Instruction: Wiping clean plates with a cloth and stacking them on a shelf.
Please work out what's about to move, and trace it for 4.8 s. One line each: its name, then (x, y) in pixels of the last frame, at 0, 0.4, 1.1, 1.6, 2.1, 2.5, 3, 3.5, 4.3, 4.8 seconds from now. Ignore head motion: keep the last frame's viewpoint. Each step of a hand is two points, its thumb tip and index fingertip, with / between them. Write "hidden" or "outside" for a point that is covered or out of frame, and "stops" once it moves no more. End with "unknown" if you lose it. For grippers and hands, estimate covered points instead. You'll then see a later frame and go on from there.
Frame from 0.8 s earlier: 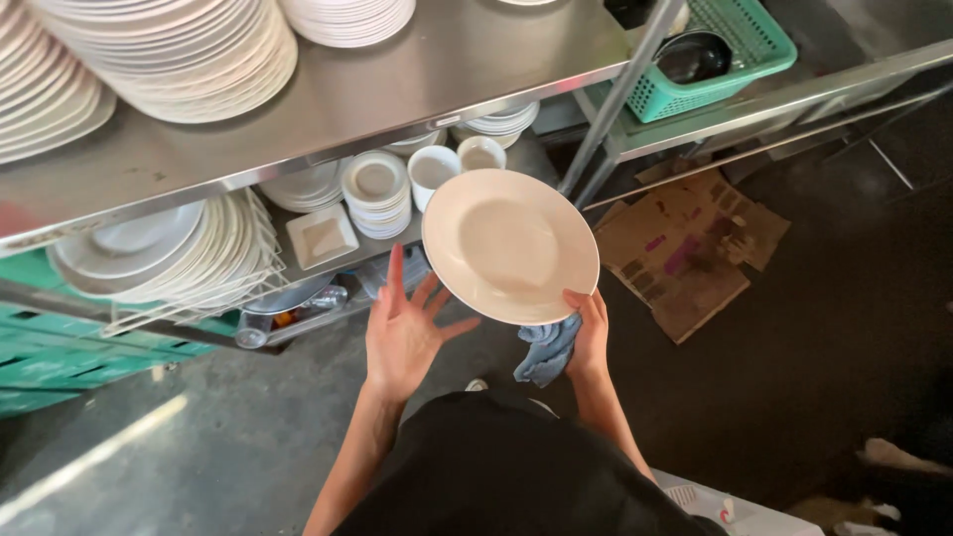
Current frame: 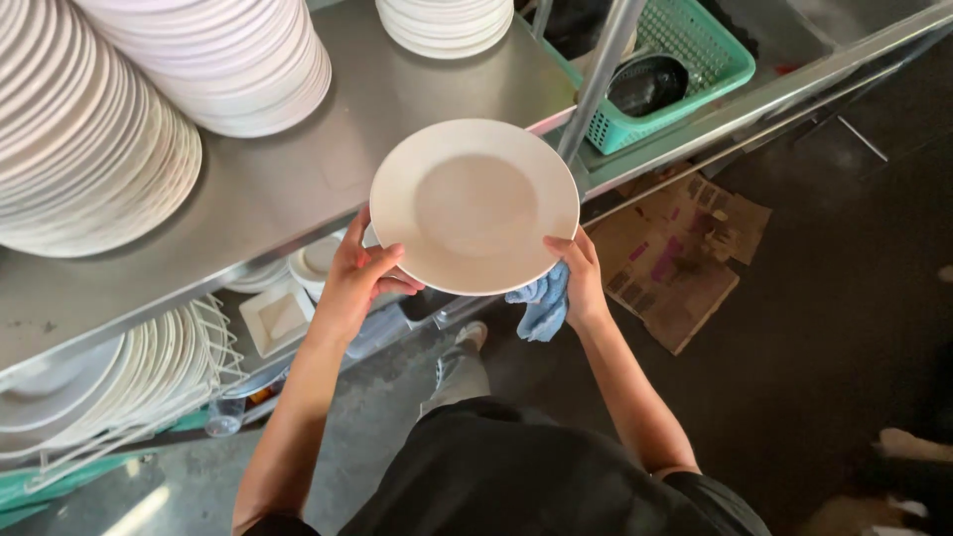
white round plate: (475, 207) (466, 26) outside outside outside outside outside hidden hidden hidden
blue cloth: (542, 302) (544, 167) outside outside (550, 37) (592, 99) (737, 375) outside outside outside
left hand: (394, 249)/(377, 209) (385, 116)/(369, 72) outside outside outside (554, 61)/(569, 46) (684, 350)/(746, 297) outside outside outside
right hand: (543, 243)/(540, 221) (541, 95)/(553, 89) outside outside outside (602, 30)/(595, 36) (773, 334)/(760, 327) outside outside outside

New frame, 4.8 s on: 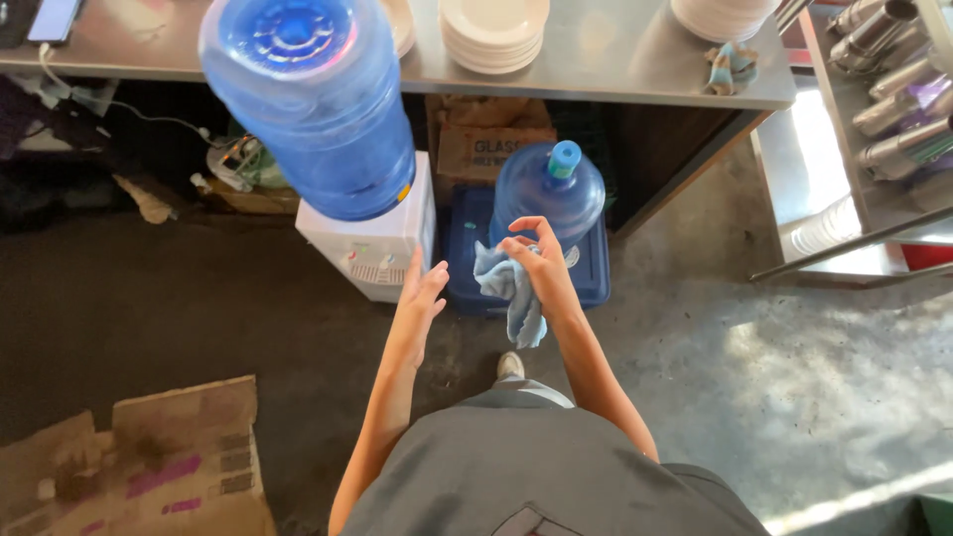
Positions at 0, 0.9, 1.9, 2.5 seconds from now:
blue cloth: (511, 290) (558, 153) (514, 82) (519, 76)
white round plate: (494, 13) (494, 13) outside (496, 2)
left hand: (444, 271)/(417, 249) (466, 139)/(441, 142) (433, 67)/(445, 70) (443, 36)/(444, 54)
right hand: (507, 243)/(512, 229) (542, 125)/(543, 107) (501, 30)/(509, 58) (532, 27)/(529, 43)

